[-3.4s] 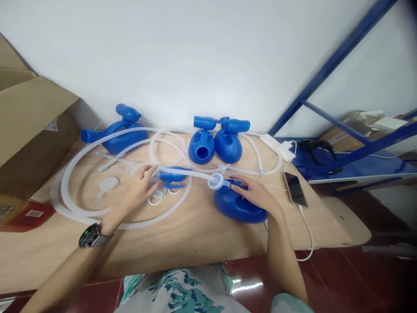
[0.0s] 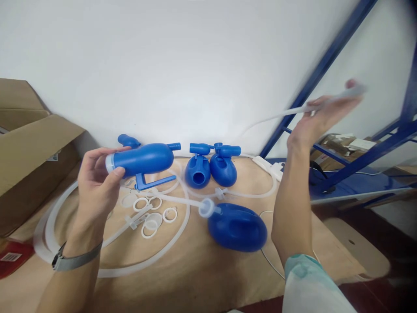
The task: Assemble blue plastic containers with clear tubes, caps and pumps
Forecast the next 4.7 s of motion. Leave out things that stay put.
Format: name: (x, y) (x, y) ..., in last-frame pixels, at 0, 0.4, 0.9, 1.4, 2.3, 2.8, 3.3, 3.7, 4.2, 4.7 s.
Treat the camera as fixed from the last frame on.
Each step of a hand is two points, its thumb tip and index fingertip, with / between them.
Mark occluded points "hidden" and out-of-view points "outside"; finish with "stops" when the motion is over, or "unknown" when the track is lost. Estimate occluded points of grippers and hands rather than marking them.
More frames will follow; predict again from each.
blue pump with handle: (143, 161) (140, 169) (154, 178) (162, 187) (183, 195) (192, 199) (183, 192) (186, 191) (193, 192) (176, 176)
long clear tube: hidden (243, 149) (243, 164) (242, 164) (248, 164) (244, 160) (253, 162) (254, 162) (244, 158) (239, 145)
left hand: (125, 165)/(117, 152) (125, 175)/(114, 155) (143, 188)/(137, 172) (146, 196)/(153, 187) (177, 208)/(182, 216) (190, 210)/(201, 194) (188, 204)/(187, 177) (188, 203)/(190, 179) (188, 200)/(199, 197) (178, 188)/(177, 169)

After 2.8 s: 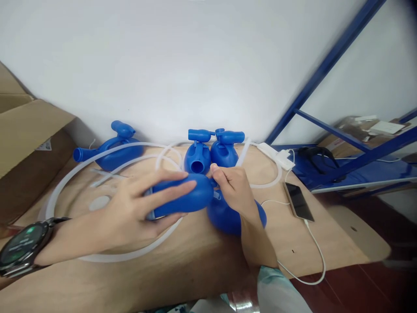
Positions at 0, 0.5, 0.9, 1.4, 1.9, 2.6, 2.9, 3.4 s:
blue pump with handle: (182, 194) (172, 185) (176, 185) (186, 185) (165, 167) (176, 175) (174, 175) (171, 176)
long clear tube: (246, 148) (257, 150) (258, 150) (248, 145) (238, 128) (252, 136) stops
left hand: (181, 205)/(192, 189) (179, 198)/(178, 168) (180, 197)/(180, 170) (181, 193)/(192, 190) (169, 180)/(165, 159) (165, 192)/(183, 188) (161, 192)/(178, 190) (170, 188)/(169, 171)
right hand: (210, 164)/(214, 189) (218, 163)/(207, 170) (218, 168)/(209, 169) (220, 159)/(219, 177) (234, 153)/(218, 171) (208, 151)/(217, 180) (210, 159)/(216, 178) (206, 164)/(212, 186)

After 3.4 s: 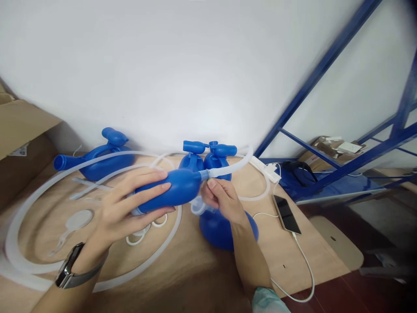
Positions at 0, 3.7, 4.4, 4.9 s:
blue pump with handle: (171, 190) (64, 152) (207, 125) (215, 131)
long clear tube: (249, 155) (207, 101) (261, 102) (256, 110)
blue container with mounted pump: (218, 163) (234, 173) stops
left hand: (169, 202)/(171, 186) (75, 161)/(40, 139) (189, 129)/(190, 107) (183, 144)/(184, 153)
right hand: (207, 178)/(211, 199) (240, 166)/(254, 149) (212, 107)/(220, 105) (213, 123)/(219, 123)

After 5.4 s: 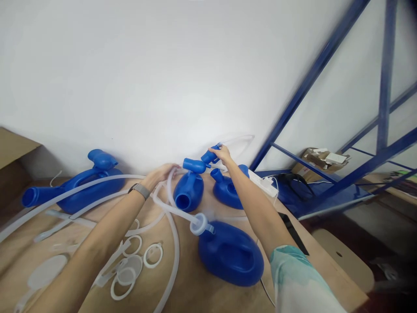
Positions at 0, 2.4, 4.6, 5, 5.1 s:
blue container with clear cap: (230, 253) (240, 273) (259, 191) (261, 197) (261, 197)
blue pump with handle: (211, 156) (214, 283) (252, 172) (255, 182) (252, 183)
long clear tube: (250, 137) (284, 191) (236, 126) (239, 126) (242, 128)
blue container with mounted pump: (188, 190) (203, 222) (189, 192) stops
left hand: (183, 164)/(183, 166) (208, 311)/(198, 284) (178, 217)/(186, 200) (175, 215)/(182, 197) (174, 211)/(179, 193)
right hand: (208, 149)/(214, 148) (232, 248)/(225, 230) (251, 180)/(253, 173) (257, 187)/(279, 172) (253, 189)/(264, 172)

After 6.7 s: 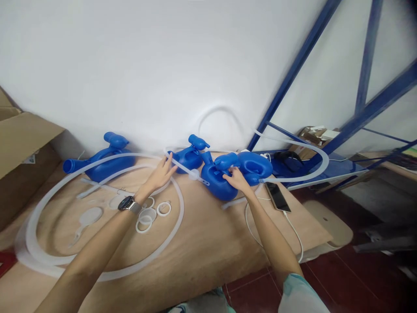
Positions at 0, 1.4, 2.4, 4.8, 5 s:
blue container with mounted pump: (219, 181) (201, 209) (190, 200) (200, 207) (201, 200)
white plastic ring: (164, 209) (165, 208) (182, 183) (182, 185) (190, 177)
left hand: (176, 167)/(171, 154) (166, 213)/(173, 206) (187, 193)/(187, 176) (178, 181)/(180, 184) (161, 195)/(162, 197)
right hand: (223, 174)/(225, 173) (213, 182)/(209, 172) (201, 191)/(199, 175) (196, 196)/(204, 179) (201, 186)/(210, 174)

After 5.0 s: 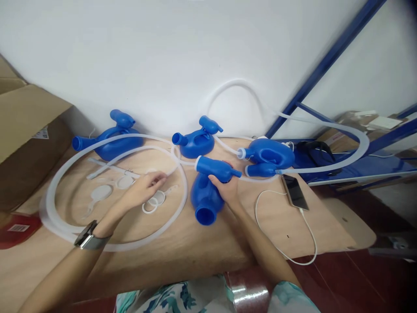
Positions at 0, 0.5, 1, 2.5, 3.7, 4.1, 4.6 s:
blue container with mounted pump: (208, 193) (208, 185) (208, 185) (209, 192) (206, 197) stops
white plastic ring: (197, 163) (199, 157) (198, 158) (215, 156) (208, 170) (205, 183) (210, 178)
white plastic ring: (138, 185) (138, 185) (159, 183) (180, 181) (169, 186) (165, 191) (168, 190)
left hand: (167, 179)/(168, 181) (151, 191)/(160, 189) (157, 188)/(159, 189) (183, 190)/(183, 171) (183, 161)/(190, 174) (175, 166)/(178, 178) (182, 171)/(189, 174)
right hand: (209, 174)/(220, 161) (209, 171)/(222, 153) (209, 172)/(212, 162) (212, 197)/(219, 173) (214, 213)/(222, 185) (213, 219)/(220, 191) (214, 216)/(221, 190)

